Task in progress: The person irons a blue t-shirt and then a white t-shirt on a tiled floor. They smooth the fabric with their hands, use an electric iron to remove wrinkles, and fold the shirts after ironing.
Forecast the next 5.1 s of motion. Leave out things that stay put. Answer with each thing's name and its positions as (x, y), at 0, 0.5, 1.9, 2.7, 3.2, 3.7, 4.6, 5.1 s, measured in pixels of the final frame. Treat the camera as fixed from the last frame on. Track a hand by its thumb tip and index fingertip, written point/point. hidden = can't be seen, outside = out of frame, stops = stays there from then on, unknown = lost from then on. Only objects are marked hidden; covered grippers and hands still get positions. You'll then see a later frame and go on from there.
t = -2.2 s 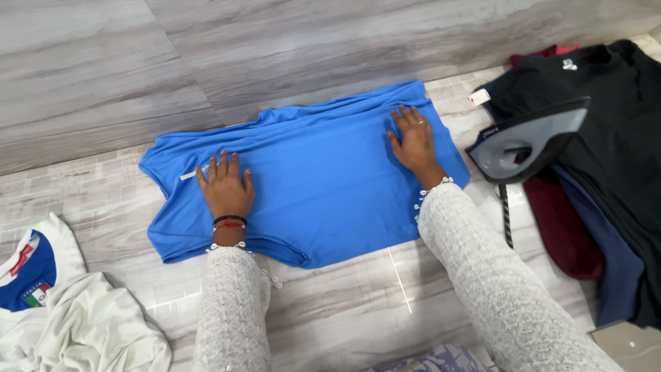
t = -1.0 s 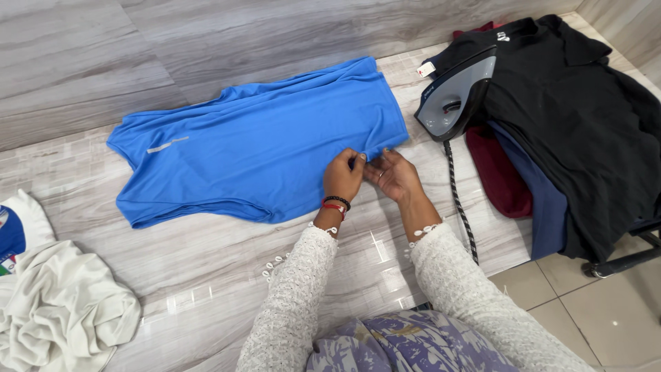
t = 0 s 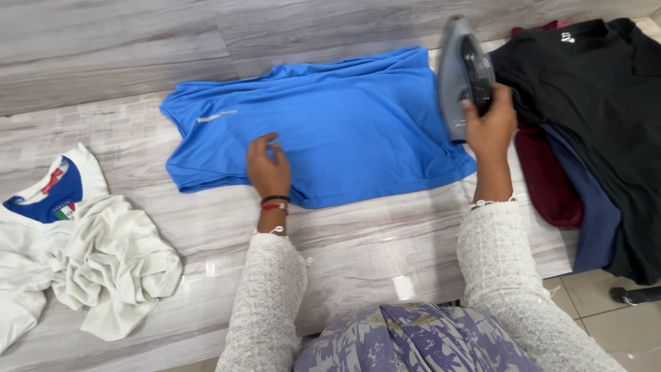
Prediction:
blue t-shirt: (325, 129) (343, 120) (327, 135) stops
grey and black electric iron: (465, 81) (253, 152) (328, 164) (412, 133) (440, 128) (464, 128) (342, 185) (397, 169)
left hand: (275, 145)/(274, 135) (179, 154)/(184, 139) (301, 148)/(290, 125) (314, 158)/(304, 135) (313, 159)/(303, 135) (311, 159)/(301, 136) (313, 162)/(300, 144) (342, 177)/(329, 151)
right hand: (464, 105)/(486, 88) (252, 145)/(243, 120) (316, 147)/(324, 125) (408, 113)/(420, 93) (438, 111)/(452, 94) (463, 110)/(477, 98) (340, 172)/(345, 142) (392, 155)/(401, 128)

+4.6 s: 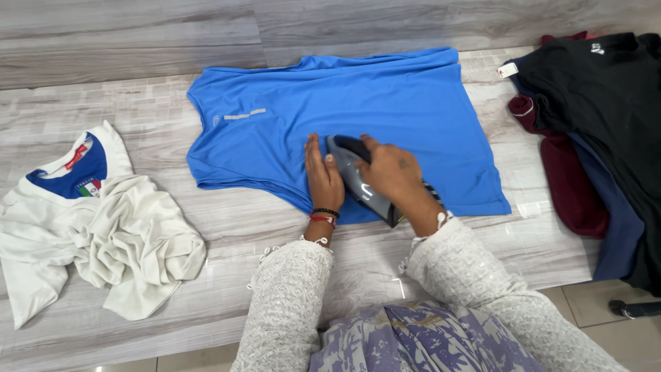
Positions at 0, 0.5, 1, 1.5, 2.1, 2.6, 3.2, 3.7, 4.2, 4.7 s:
blue t-shirt: (351, 126) (351, 126) (351, 126) (351, 126) (351, 126) (351, 126) (351, 126) (351, 126) (351, 126) (361, 135)
grey and black electric iron: (362, 178) (418, 165) (467, 169) (495, 162) (508, 159) (425, 154) (435, 140) (465, 134) (494, 115) (526, 81)
left hand: (330, 154)/(318, 136) (357, 171)/(345, 145) (352, 171)/(341, 146) (347, 171)/(336, 145) (346, 170)/(335, 145) (349, 155)/(334, 128) (361, 162)/(349, 137) (360, 164)/(348, 138) (360, 166)/(350, 139) (357, 177)/(347, 151)
right hand: (358, 166)/(364, 135) (411, 152)/(421, 125) (461, 155)/(475, 131) (492, 148)/(510, 126) (508, 144)/(523, 123) (418, 142)/(429, 113) (428, 124)/(440, 103) (459, 116)/(470, 100) (495, 100)/(516, 90) (519, 98)/(538, 96)

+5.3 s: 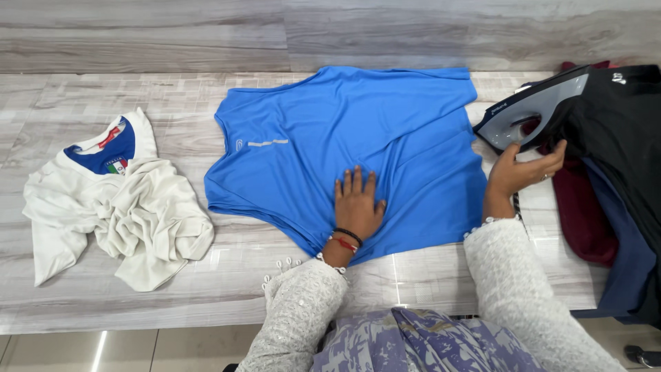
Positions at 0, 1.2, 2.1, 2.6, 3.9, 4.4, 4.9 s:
blue t-shirt: (356, 155) (380, 157) (402, 150) (422, 143) (421, 148) (358, 156) (371, 156)
left hand: (381, 201)/(370, 173) (286, 200)/(273, 196) (280, 190)/(290, 174) (307, 154)/(306, 161) (377, 169)/(379, 160) (305, 174)/(299, 166) (266, 138)/(269, 142)
right hand: (518, 145)/(562, 140) (381, 209)/(372, 201) (362, 218)/(356, 202) (458, 161)/(454, 158) (423, 165)/(427, 158) (373, 167)/(373, 159) (440, 131)/(429, 135)

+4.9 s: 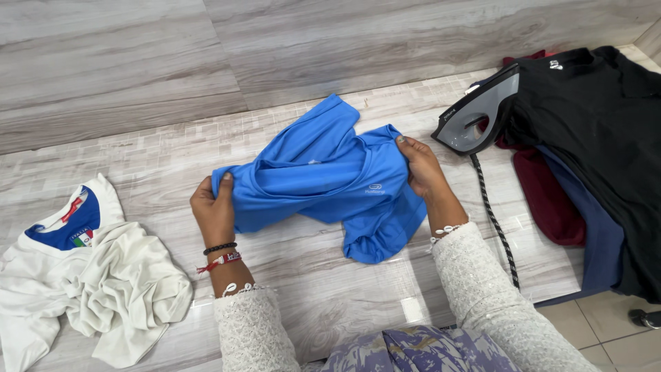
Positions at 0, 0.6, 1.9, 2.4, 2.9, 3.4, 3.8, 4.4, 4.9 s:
blue t-shirt: (328, 181) (326, 181) (353, 134) (317, 196) (338, 197) (330, 203) (328, 208) (350, 190) (359, 209)
left hand: (227, 174)/(232, 178) (219, 162)/(232, 169) (305, 184)/(305, 161) (200, 221)/(179, 225) (319, 205)/(282, 183) (214, 232)/(174, 221) (212, 233)/(195, 231) (226, 222)/(205, 225) (221, 230)/(213, 224)
right hand: (399, 138)/(390, 143) (396, 144)/(399, 140) outside (298, 123)/(295, 106) (389, 163)/(403, 141) (389, 166)/(408, 148) (275, 157)/(275, 151) (224, 171)/(219, 155) (326, 152)/(326, 149)

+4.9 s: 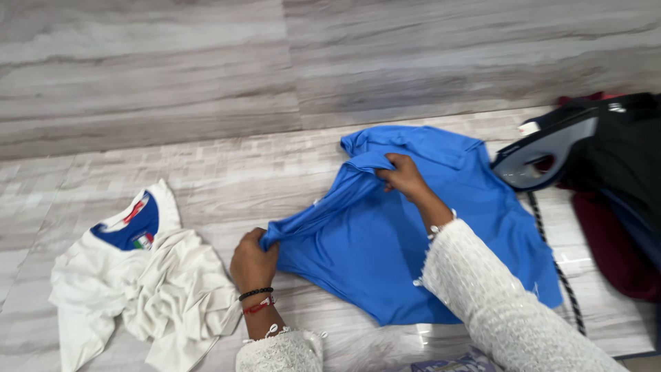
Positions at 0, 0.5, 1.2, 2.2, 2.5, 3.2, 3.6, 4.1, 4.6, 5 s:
blue t-shirt: (408, 232) (477, 230) outside outside outside outside outside outside outside outside
left hand: (275, 241)/(268, 234) (331, 180)/(327, 169) (536, 204)/(532, 195) outside outside (657, 169)/(656, 140) (651, 320)/(639, 288) (660, 300)/outside outside (633, 287)/(635, 246)
right hand: (376, 172)/(376, 170) (540, 144)/(542, 137) outside outside unknown

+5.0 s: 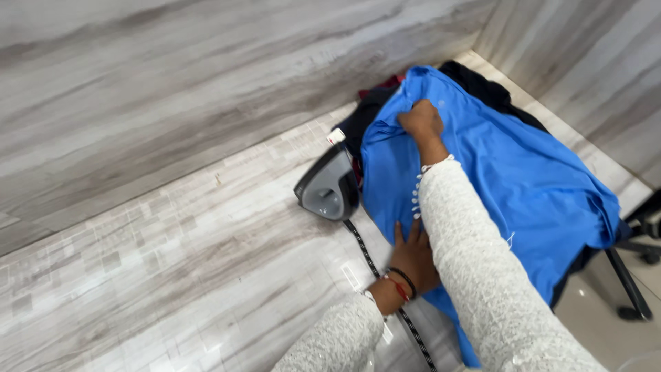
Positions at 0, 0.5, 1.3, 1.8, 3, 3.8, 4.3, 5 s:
blue t-shirt: (496, 191) (495, 187) (381, 316) stops
white t-shirt with blue collar: outside outside outside outside outside outside outside (155, 342)
left hand: (449, 272)/(443, 230) (433, 268)/(437, 238) outside (105, 355)/(101, 341) outside outside outside outside
right hand: (393, 114)/(405, 110) (411, 86)/(408, 79) (178, 315)/(172, 313) (183, 342)/(177, 332) (290, 229)/(294, 217) (229, 108)/(189, 99) (291, 175)/(260, 173) (352, 246)/(334, 232)

